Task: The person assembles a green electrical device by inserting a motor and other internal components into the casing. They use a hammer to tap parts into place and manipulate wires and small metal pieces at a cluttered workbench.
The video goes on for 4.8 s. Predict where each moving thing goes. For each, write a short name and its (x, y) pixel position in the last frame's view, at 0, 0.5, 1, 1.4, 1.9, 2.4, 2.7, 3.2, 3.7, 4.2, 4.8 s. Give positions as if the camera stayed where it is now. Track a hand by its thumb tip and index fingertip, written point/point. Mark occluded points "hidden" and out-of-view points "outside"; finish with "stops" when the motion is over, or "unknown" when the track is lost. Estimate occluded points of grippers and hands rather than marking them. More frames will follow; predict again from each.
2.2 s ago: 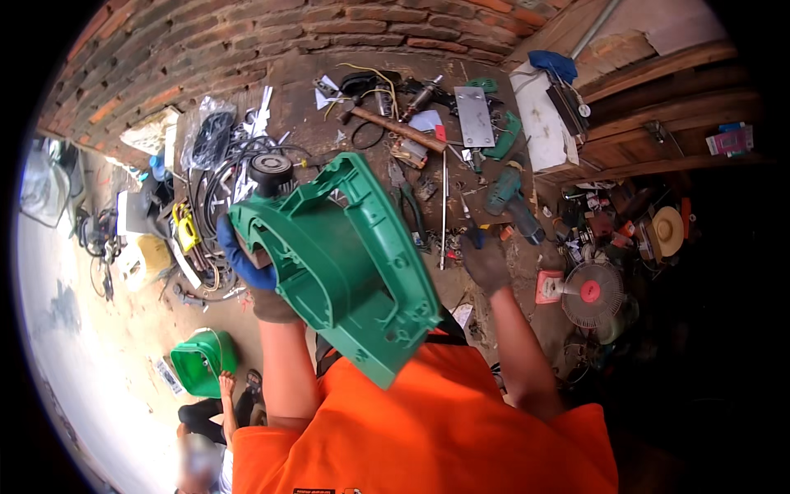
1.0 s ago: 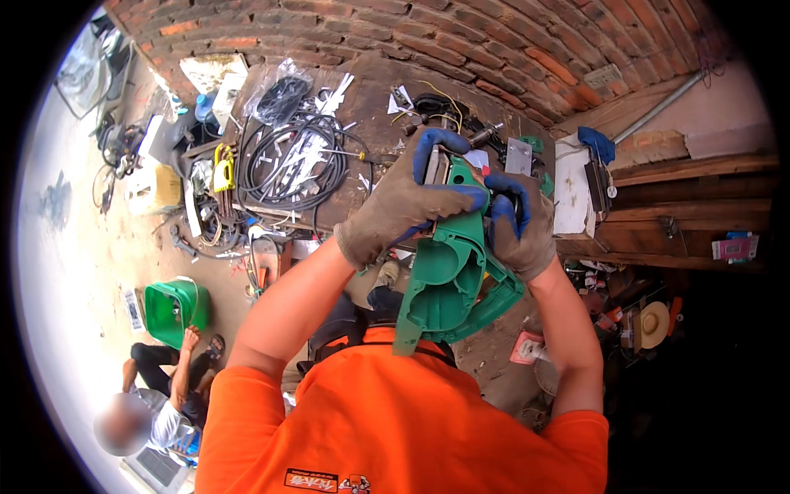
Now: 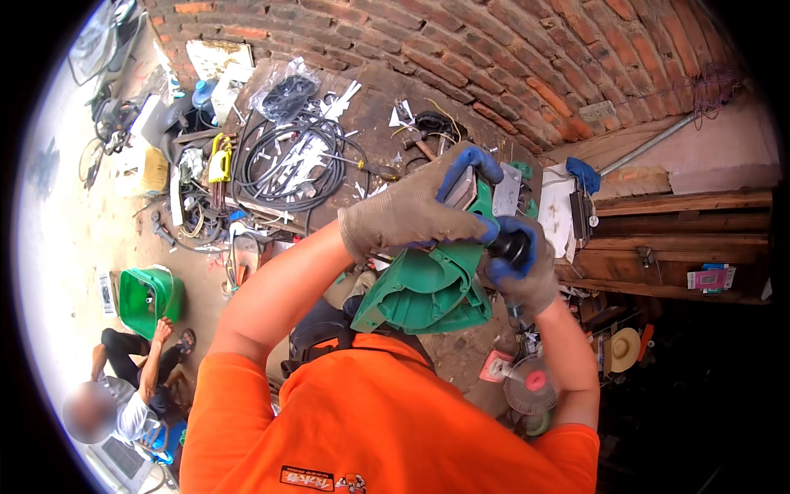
green plastic planer casing: (442, 266) (437, 267) (434, 284) (440, 287) (435, 277) (431, 192) (396, 200) (389, 207) (371, 211) stops
left hand: (485, 237)/(496, 182) (485, 214)/(494, 187) (461, 225)/(493, 188) (465, 233)/(494, 199) (467, 224)/(487, 173) (437, 247)/(445, 146) (387, 251)/(404, 162) (388, 253)/(392, 165) (365, 262)/(369, 173) (365, 264)/(375, 173) (364, 266)/(382, 183)
right hand: (480, 267)/(505, 216) (503, 226)/(509, 204) (513, 208)/(492, 224) (512, 223)/(488, 230) (498, 238)/(500, 200) (433, 230)/(461, 188) (404, 230)/(425, 195) (402, 234)/(414, 190) (389, 241)/(406, 180) (400, 224)/(408, 187) (399, 246)/(422, 183)

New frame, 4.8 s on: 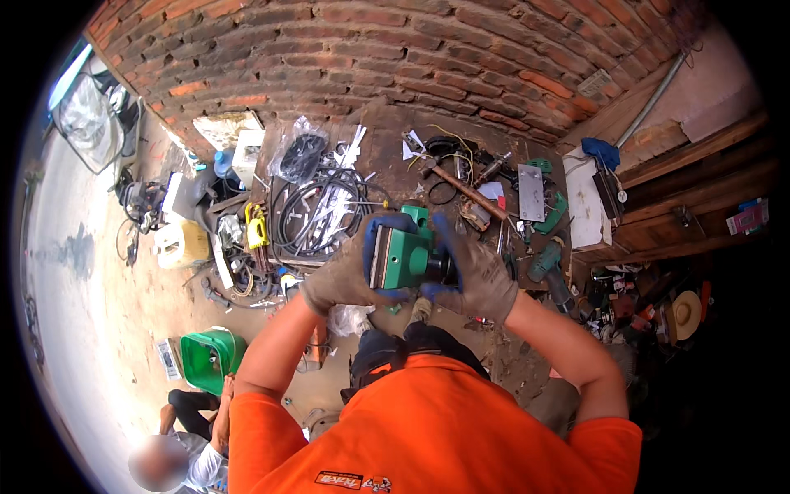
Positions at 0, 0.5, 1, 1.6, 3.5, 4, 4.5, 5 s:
green plastic planer casing: (402, 254) (411, 264) (411, 262) (407, 265) (391, 268) (403, 251) (406, 252) (416, 251)
left hand: (404, 300)/(405, 223) (413, 310)/(415, 233) (411, 307)/(415, 231) (407, 305)/(411, 225) (346, 290)/(355, 272) (393, 271)/(385, 258) (394, 265)/(373, 244) (397, 255)/(398, 249)
right hand: (432, 277)/(440, 215) (434, 283)/(438, 231) (441, 263)/(437, 223) (429, 276)/(432, 225) (444, 216)/(454, 235) (516, 190)/(519, 187) (504, 200)/(536, 179) (521, 198)/(549, 180)

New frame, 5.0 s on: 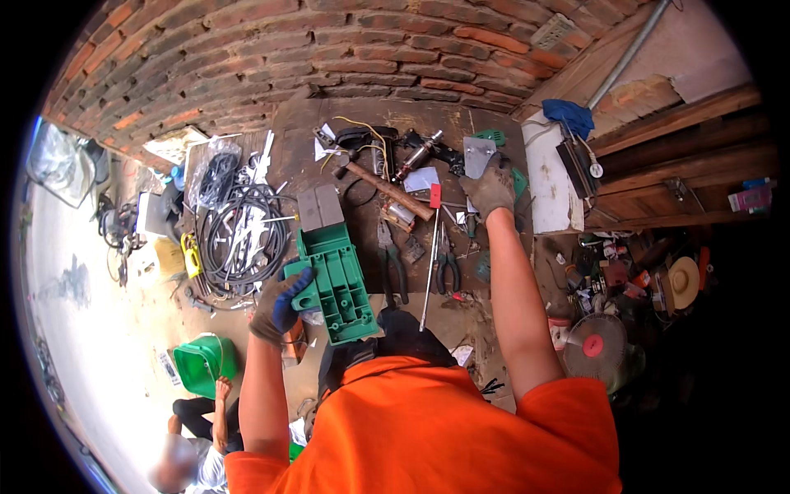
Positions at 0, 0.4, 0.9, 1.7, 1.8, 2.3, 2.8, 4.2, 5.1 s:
green plastic planer casing: (331, 266) (340, 250) (328, 247) (324, 248) (325, 246) (331, 242) (343, 251) (329, 263) (351, 257)
rectangular metal base plate: (479, 162) (454, 190) (361, 266) (359, 261) (358, 261) (363, 261) (366, 259) (330, 293) (333, 275)
left hand: (307, 276)/(313, 265) (330, 274)/(311, 248) (338, 282)/(320, 251) (344, 286)/(323, 248) (344, 287)/(324, 248) (351, 286)/(330, 249) (335, 264)/(329, 232) (312, 244)/(310, 212) (320, 307)/(281, 246)
right hand: (462, 181)/(500, 154) (445, 226)/(482, 173) (369, 309)/(392, 242) (366, 304)/(387, 238) (366, 304)/(387, 238) (370, 302)/(391, 238) (385, 298)/(372, 229) (363, 305)/(316, 276) (361, 299)/(326, 253)

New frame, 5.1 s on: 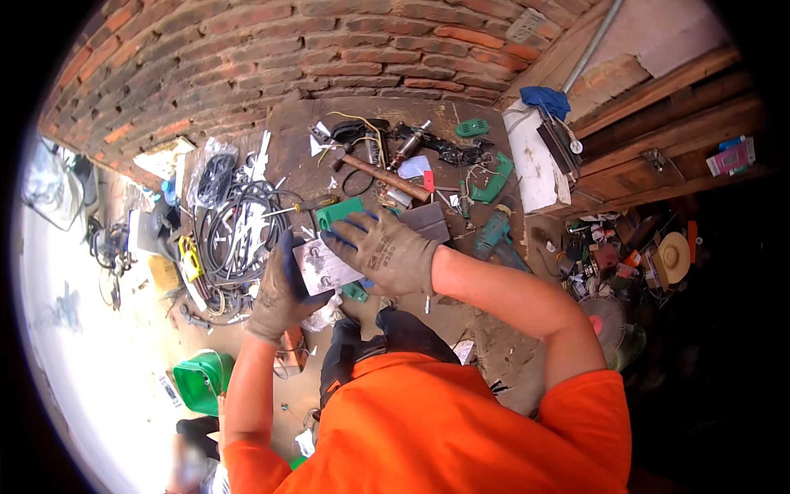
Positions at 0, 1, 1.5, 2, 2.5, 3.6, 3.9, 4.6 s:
green plastic planer casing: (358, 235) (332, 231) (314, 243) (299, 242) (293, 233) stops
rectangular metal base plate: (339, 257) (456, 152) (448, 154) (457, 161) stops
motor stator with yellow wires: (397, 196) (397, 196) (397, 196) (397, 196) (397, 199) (463, 259) (459, 271) (403, 306)
left hand: (327, 294)/(288, 230) (309, 298)/(272, 255) (311, 309)/(273, 272) (297, 293)/(300, 288) (272, 272)/(274, 259) (288, 276)/(255, 234) (352, 295)/(337, 250) (383, 310)/(383, 299)
right hand: (369, 280)/(332, 235) (450, 171)/(472, 145) (429, 169)/(465, 142) (443, 187)/(455, 178) (399, 217)/(425, 192) (473, 281)/(464, 249) (470, 298)/(458, 249) (413, 336)/(414, 281)

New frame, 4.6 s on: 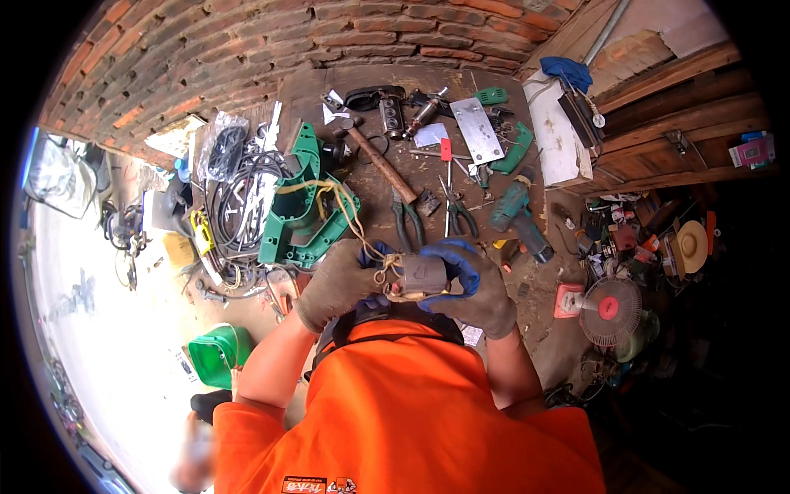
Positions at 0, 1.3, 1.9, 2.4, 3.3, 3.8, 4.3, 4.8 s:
motor stator with yellow wires: (417, 275) (389, 257) (475, 260) (470, 233) (492, 215) (504, 153) (466, 113) (462, 107)
left hand: (396, 280)/(397, 268) (363, 219)/(412, 226) (416, 243)/(434, 225) (279, 264)/(288, 252) (294, 302)/(293, 276) (245, 228)/(237, 210) (365, 219)/(371, 191) (298, 208)/(305, 199)
right hand: (427, 308)/(429, 249) (425, 293)/(457, 219) (457, 292)/(485, 232) (464, 259)/(485, 208) (486, 243)/(485, 201) (502, 189)/(499, 151) (445, 153)/(447, 57) (436, 140)/(456, 46)

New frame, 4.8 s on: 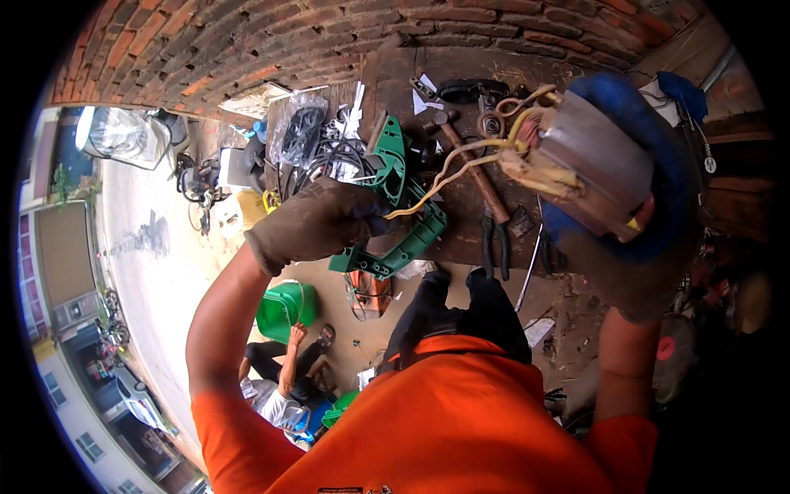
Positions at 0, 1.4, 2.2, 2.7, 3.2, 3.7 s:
motor stator with yellow wires: (585, 164) (481, 194) (429, 153) (420, 166) (433, 192) (576, 194)
left hand: (373, 231)/(383, 217) (368, 216)/(368, 204) (342, 241)/(356, 210) (342, 241)/(346, 232) (348, 239)/(336, 194) (377, 235)/(353, 183)
right hand: (547, 219)/(602, 98) (459, 219)/(474, 135) (434, 191)/(435, 117) (421, 201)/(423, 132) (430, 221)/(446, 164) (547, 216)/(592, 165)

